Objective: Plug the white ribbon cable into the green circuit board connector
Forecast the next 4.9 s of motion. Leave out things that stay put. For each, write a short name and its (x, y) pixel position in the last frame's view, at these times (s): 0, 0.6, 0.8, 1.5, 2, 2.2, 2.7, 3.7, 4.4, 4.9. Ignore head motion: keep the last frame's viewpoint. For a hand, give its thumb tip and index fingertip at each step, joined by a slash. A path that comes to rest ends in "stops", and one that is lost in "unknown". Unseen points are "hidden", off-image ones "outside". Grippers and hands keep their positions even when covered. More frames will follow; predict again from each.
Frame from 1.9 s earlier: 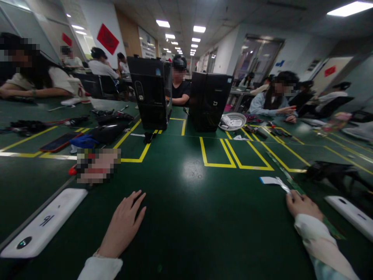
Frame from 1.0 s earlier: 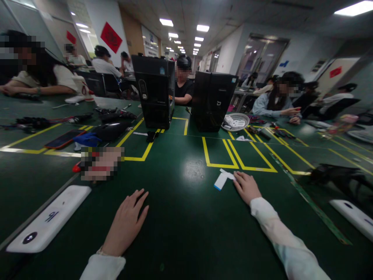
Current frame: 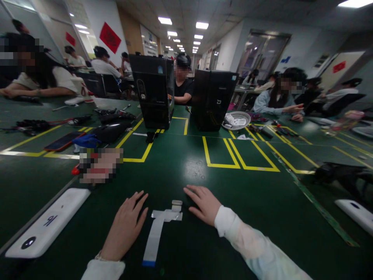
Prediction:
white ribbon cable: (158, 222) (158, 222) (158, 222) (158, 222) (158, 222) (158, 222) (158, 222) (180, 209) stops
long green circuit board: (309, 195) (307, 194) (299, 190) (240, 181) (194, 183) (184, 183) (181, 184) (179, 185) stops
left hand: (147, 210)/(147, 194) (147, 210)/(147, 195) (147, 210)/(147, 195) (147, 210)/(147, 194) (147, 210)/(147, 194) (147, 210)/(147, 194) (147, 210)/(147, 194) (198, 222)/(201, 204) (201, 220)/(200, 201) (202, 219)/(200, 201)
right hand: (191, 208)/(186, 189) (302, 192)/(310, 189) (295, 190)/(300, 190) (245, 194)/(245, 182) (207, 202)/(204, 184) (198, 201)/(195, 184) (203, 201)/(199, 186) (203, 203)/(198, 189) stops

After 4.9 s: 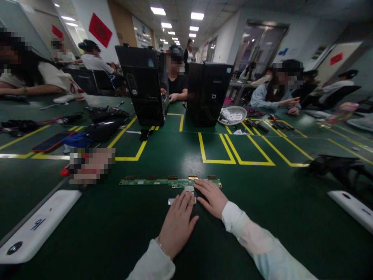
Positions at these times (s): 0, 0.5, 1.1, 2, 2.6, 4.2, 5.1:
white ribbon cable: (177, 204) (177, 204) (177, 203) (188, 199) (177, 206) (272, 181) (272, 175)
long green circuit board: (171, 183) (171, 183) (171, 183) (171, 183) (170, 182) (295, 187) (293, 178)
left hand: (197, 216)/(195, 197) (198, 215)/(195, 197) (196, 213)/(196, 196) (188, 205)/(189, 191) (153, 207)/(157, 195) stops
right hand: (198, 199)/(192, 186) (198, 198)/(193, 186) (199, 200)/(193, 186) (198, 199)/(193, 185) (194, 206)/(187, 191) (284, 193)/(288, 189) (283, 179)/(287, 181)

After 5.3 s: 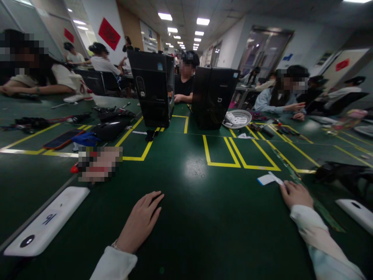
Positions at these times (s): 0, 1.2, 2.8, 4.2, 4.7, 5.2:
white ribbon cable: (271, 178) (164, 227) stops
long green circuit board: (298, 181) (298, 181) (284, 181) (219, 176) (177, 183) (173, 184)
left hand: (159, 209)/(163, 195) (153, 203)/(154, 190) stops
right hand: (282, 185)/(284, 183) (182, 230)/(174, 208) (276, 187)/(283, 185) (249, 188)/(247, 179) (210, 195)/(208, 183) (204, 198)/(199, 186)

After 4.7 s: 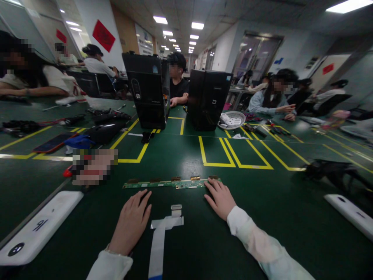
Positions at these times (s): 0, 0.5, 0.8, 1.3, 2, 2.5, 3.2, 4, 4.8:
white ribbon cable: (160, 232) (160, 232) (160, 232) (174, 222) (181, 205) (183, 203) (183, 204) (176, 208) (209, 221)
long green circuit board: (173, 184) (168, 184) (170, 184) (174, 185) (176, 185) (176, 184) (175, 185) (174, 186) (204, 195)
left hand: (149, 206)/(150, 193) (149, 206)/(150, 193) (150, 206)/(150, 192) (172, 229)/(179, 211) (194, 213)/(193, 198) (191, 211)/(193, 197) (191, 208)/(194, 196) (159, 214)/(164, 198) (160, 213)/(164, 197)
right hand: (206, 195)/(204, 183) (200, 198)/(195, 186) (198, 197)/(193, 188) (199, 200)/(193, 188) (199, 200)/(194, 189) (199, 202)/(194, 189) (199, 202)/(194, 189) (196, 207)/(189, 194) (224, 220)/(216, 206)

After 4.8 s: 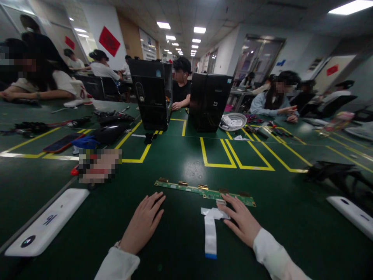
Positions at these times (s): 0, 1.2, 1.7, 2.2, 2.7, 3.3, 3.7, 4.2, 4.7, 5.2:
white ribbon cable: (210, 221) (267, 183) (268, 173) (256, 173) (197, 181) (159, 222) stops
long green circuit board: (204, 193) (285, 184) (287, 177) (287, 177) (287, 177) (287, 177) (287, 177) (287, 177) (283, 176) (256, 185)
left hand: (161, 211)/(166, 196) (162, 212)/(166, 196) (162, 211)/(166, 196) (161, 211)/(166, 196) (150, 206)/(152, 193) stops
right hand: (224, 220)/(217, 206) (278, 194)/(284, 192) (274, 179)/(282, 182) (264, 179)/(268, 178) (207, 183)/(205, 175) (178, 224)/(172, 206) (179, 227)/(171, 207) (258, 168)/(267, 165) (274, 175)/(280, 178) (260, 199)/(260, 188)

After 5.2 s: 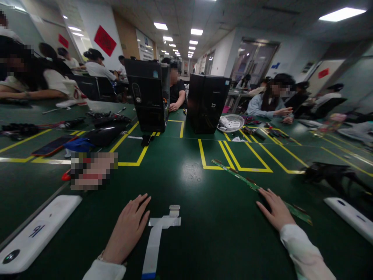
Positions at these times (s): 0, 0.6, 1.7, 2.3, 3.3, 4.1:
white ribbon cable: (156, 230) (156, 230) (156, 230) (156, 230) (175, 222) (186, 201)
long green circuit board: (256, 188) (252, 188) (185, 183) (172, 183) (178, 184) (177, 182)
left hand: (149, 213)/(150, 198) (149, 213)/(150, 198) (149, 212)/(150, 197) (149, 213)/(150, 197) (178, 229)/(184, 211) (196, 215)/(197, 197)
right hand: (259, 202)/(259, 190) (289, 210)/(292, 204) (223, 192)/(221, 184) (211, 192)/(204, 183) (202, 194)/(196, 186) (203, 194)/(196, 186)

